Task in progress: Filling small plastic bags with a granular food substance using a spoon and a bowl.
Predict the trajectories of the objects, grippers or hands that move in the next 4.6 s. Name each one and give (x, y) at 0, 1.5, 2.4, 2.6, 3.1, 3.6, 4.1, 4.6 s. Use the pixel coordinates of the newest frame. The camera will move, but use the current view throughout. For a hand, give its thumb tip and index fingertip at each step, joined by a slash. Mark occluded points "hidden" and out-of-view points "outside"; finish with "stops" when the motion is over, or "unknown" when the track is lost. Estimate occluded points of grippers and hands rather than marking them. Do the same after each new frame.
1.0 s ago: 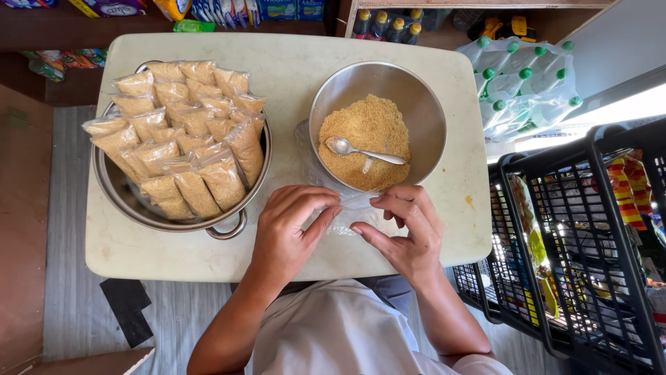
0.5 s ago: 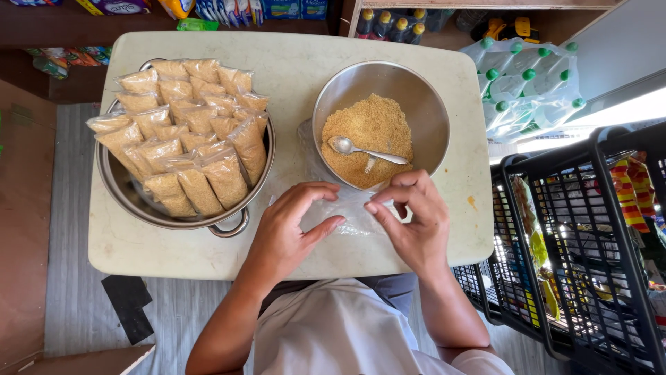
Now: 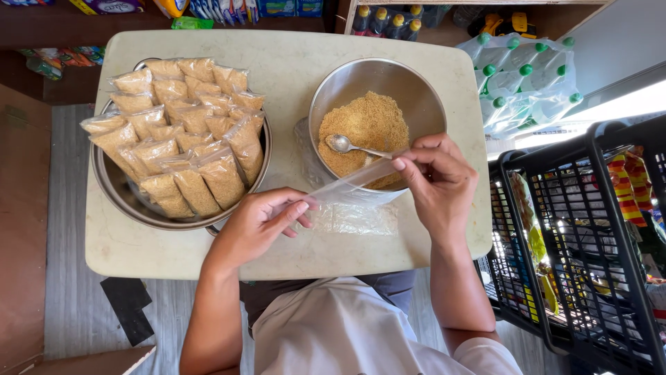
small clear plastic bag: (341, 187) (324, 181) (332, 179) (336, 174) (338, 183) (339, 178) (335, 164) (323, 182)
left hand: (303, 211)/(315, 208) (273, 192)/(270, 185) (345, 196)/(332, 165) (335, 189)/(330, 167) (346, 193)/(338, 173) (335, 192)/(327, 181) (314, 187)/(309, 176) (347, 212)/(328, 158)
right hand: (395, 162)/(401, 155) (397, 170)/(402, 161) (361, 181)/(365, 171) (358, 183)/(361, 172) (367, 190)/(370, 173) (366, 193)/(369, 177) (374, 173)/(377, 157) (357, 179)/(356, 165)

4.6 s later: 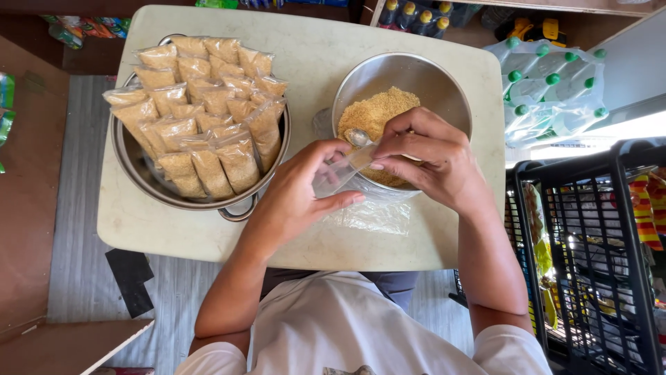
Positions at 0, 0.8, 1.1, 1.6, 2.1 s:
small clear plastic bag: (341, 170) (333, 109) (343, 97) (340, 94) (355, 126)
metal spoon: (366, 141) (381, 144) (382, 142) (422, 97) (415, 113)
steel mixing bowl of brown granules: (402, 122) (402, 122) (408, 115) (406, 119) (412, 113)
left hand: (362, 202)/(347, 146) (356, 114)/(335, 101) (357, 111)/(339, 102) (346, 111)/(337, 109) (353, 121)/(343, 111)
right hand: (376, 169)/(376, 154) (405, 155)/(414, 138) (407, 155)/(413, 135) (463, 108)/(468, 99) (452, 132)/(458, 127)

